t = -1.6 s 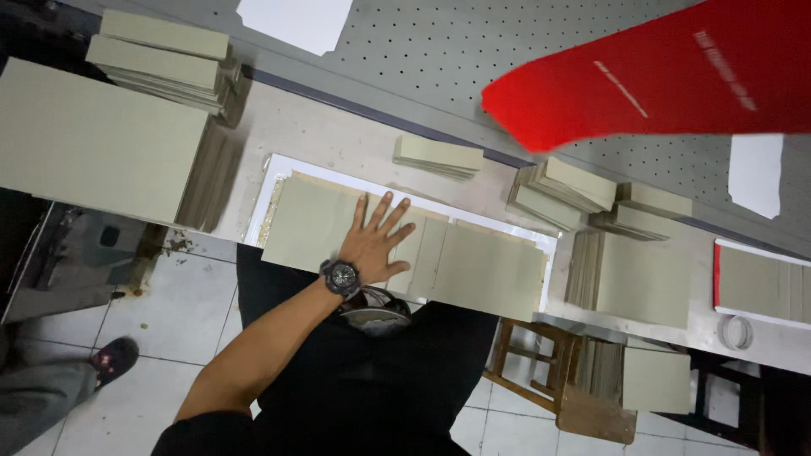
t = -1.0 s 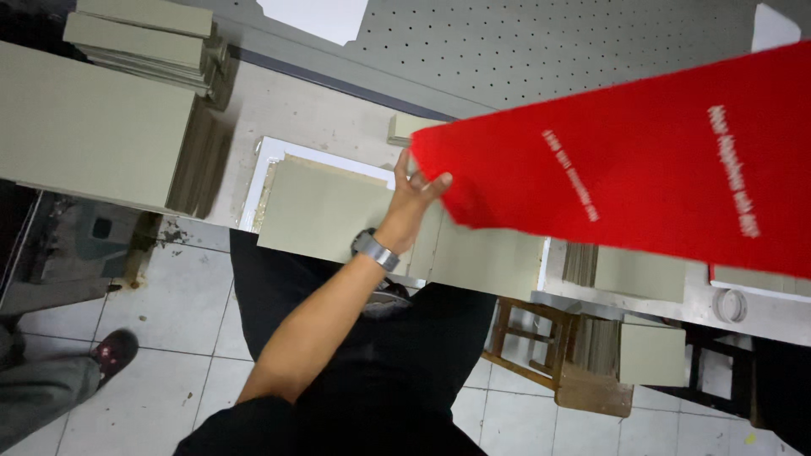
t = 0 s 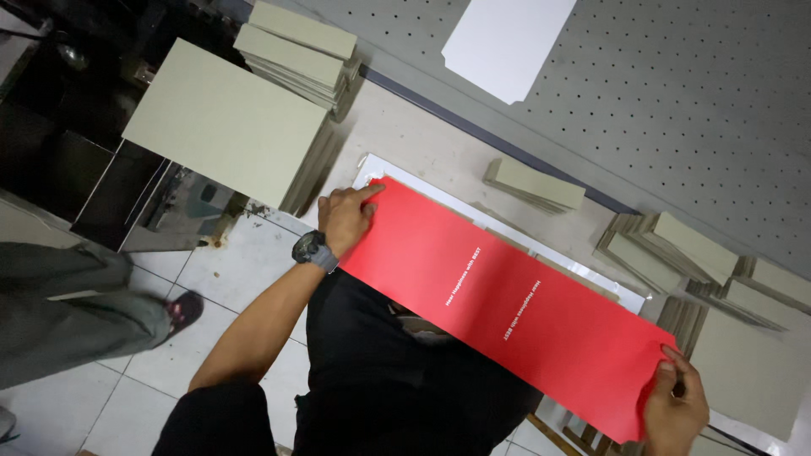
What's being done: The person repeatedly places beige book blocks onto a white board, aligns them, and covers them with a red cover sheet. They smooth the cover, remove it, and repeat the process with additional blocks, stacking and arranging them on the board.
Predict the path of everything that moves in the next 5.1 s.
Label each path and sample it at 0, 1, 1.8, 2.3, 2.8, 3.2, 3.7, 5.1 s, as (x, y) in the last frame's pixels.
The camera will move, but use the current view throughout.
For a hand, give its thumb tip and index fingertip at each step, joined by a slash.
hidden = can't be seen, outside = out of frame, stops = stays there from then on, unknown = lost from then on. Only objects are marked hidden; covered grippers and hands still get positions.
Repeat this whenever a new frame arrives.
red cover sheet with white back: (494, 294) (464, 283) (463, 274) (480, 274) (477, 272) (477, 274) (482, 273) (543, 57)
left hand: (368, 205)/(382, 187) (358, 204)/(371, 185) (369, 200)/(374, 179) (401, 211)/(384, 182) (398, 212)/(380, 182) (398, 214)/(383, 182) (404, 220)/(392, 185) outside
right hand: (670, 367)/(668, 351) (630, 343)/(631, 323) (621, 324)/(627, 308) (435, 238)/(469, 218) (568, 301)/(605, 291) (466, 256)/(501, 234) (467, 259)/(507, 235) (657, 142)/(684, 114)

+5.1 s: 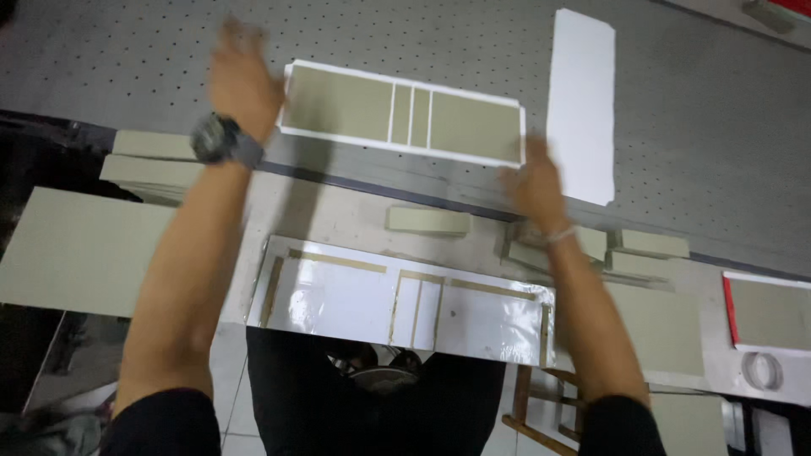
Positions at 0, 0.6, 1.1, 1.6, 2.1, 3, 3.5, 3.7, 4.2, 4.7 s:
red cover sheet with white back: (405, 114) (651, 215) stops
narrow beige cardboard strip: (428, 220) (454, 212) (445, 331) (424, 323) (424, 322) (426, 334) (424, 320) stops
narrow beige cardboard strip: hidden (421, 223) (435, 211) (400, 318) (400, 318) (410, 306) (403, 318) stops
large beige cardboard panel: (656, 329) (656, 329) (656, 329) (656, 329) (656, 329) (656, 329) (673, 354) outside outside (493, 339)
large beige cardboard panel: hidden hidden hidden hidden hidden hidden hidden (653, 331) (685, 358) (329, 280)
left hand: (286, 73)/(259, 30) (402, 216)/(400, 190) (419, 234)/(410, 211) (398, 336)/(383, 342) (409, 347)/(410, 295) (487, 333)/(488, 290) (622, 312)/(616, 293) (630, 380)/(636, 332) (624, 342)/(653, 338) (347, 341)/(332, 311)
right hand: (504, 168)/(514, 142) (469, 232)/(477, 211) (448, 348)/(451, 341) (431, 339)/(440, 340) (422, 327)/(428, 300) (640, 386)/(681, 364) (702, 428)/(703, 409) outside outside (491, 378)/(495, 378)

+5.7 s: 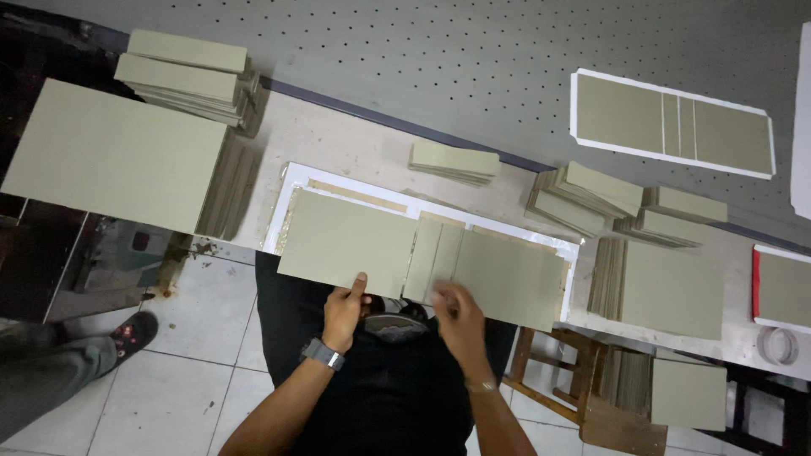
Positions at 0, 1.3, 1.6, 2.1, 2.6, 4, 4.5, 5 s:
left hand: (367, 275)/(366, 293) (364, 295)/(349, 319) (419, 268)/(419, 241) (423, 233)/(423, 199) (418, 223)/(414, 192) (366, 220)/(356, 185) (367, 218)/(354, 181) (563, 419)/(610, 455)
right hand: (432, 290)/(437, 283) (459, 256)/(479, 228) (475, 268)/(499, 243) (476, 263)/(494, 241) (497, 266)/(533, 243) (498, 254)/(529, 233) (496, 255)/(537, 236) (504, 260)/(544, 244)

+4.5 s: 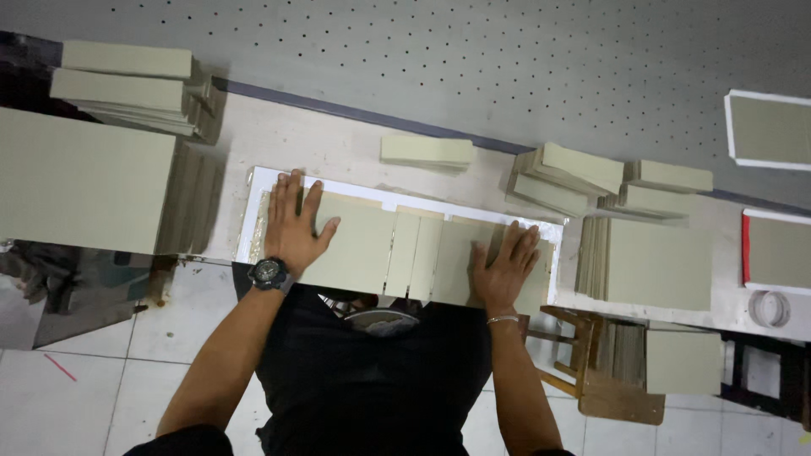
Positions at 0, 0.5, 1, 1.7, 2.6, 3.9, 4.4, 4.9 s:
left hand: (338, 220)/(320, 183) (521, 441)/outside outside (373, 232)/(368, 200) (373, 230)/(371, 202) (355, 214)/(344, 184) stops
right hand: (476, 245)/(516, 222) (484, 249)/(523, 230) (485, 249)/(529, 232) (481, 245)/(522, 224) (421, 248)/(428, 225) (491, 250)/(532, 234) stops

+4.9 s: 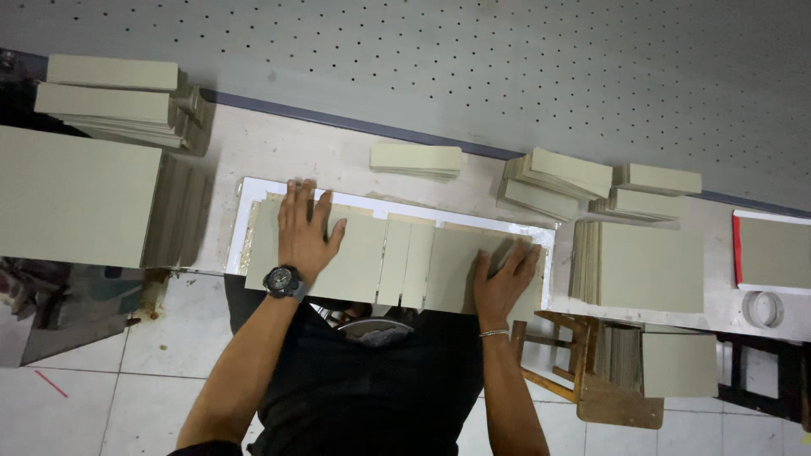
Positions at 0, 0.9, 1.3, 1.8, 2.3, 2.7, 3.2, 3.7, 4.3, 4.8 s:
left hand: (344, 221)/(329, 193) (340, 218)/(329, 195) (339, 216)/(331, 194) (351, 225)/(330, 194) (344, 224)/(323, 188) (328, 226)/(315, 194) (335, 228)/(325, 200) (340, 230)/(325, 197) (340, 227)/(322, 197) (334, 222)/(317, 194)
right hand: (485, 253)/(521, 237) (486, 255)/(521, 239) (494, 255)/(523, 239) (472, 254)/(520, 235) (471, 254)/(526, 235) (471, 253)/(522, 230) (468, 261)/(509, 233) (470, 267)/(507, 243) (464, 268)/(499, 244) (436, 248)/(468, 221)

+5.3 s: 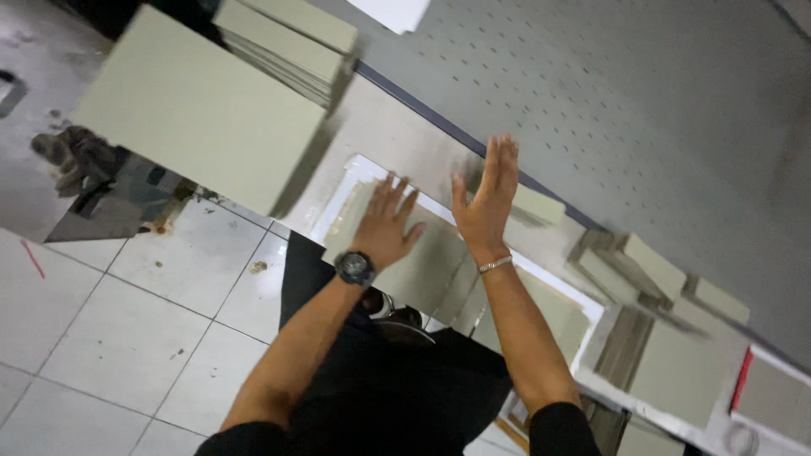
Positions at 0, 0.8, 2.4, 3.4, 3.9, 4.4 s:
red cover sheet with white back: (390, 13) outside (569, 327) (494, 309) (489, 301) (494, 301)
left hand: (425, 225)/(417, 191) (422, 228)/(416, 191) (392, 217)/(371, 199) (352, 198)/(338, 181) (344, 199)/(327, 198) (351, 198)/(327, 180)
right hand: (454, 172)/(491, 138) (377, 55)/(383, 14) unknown

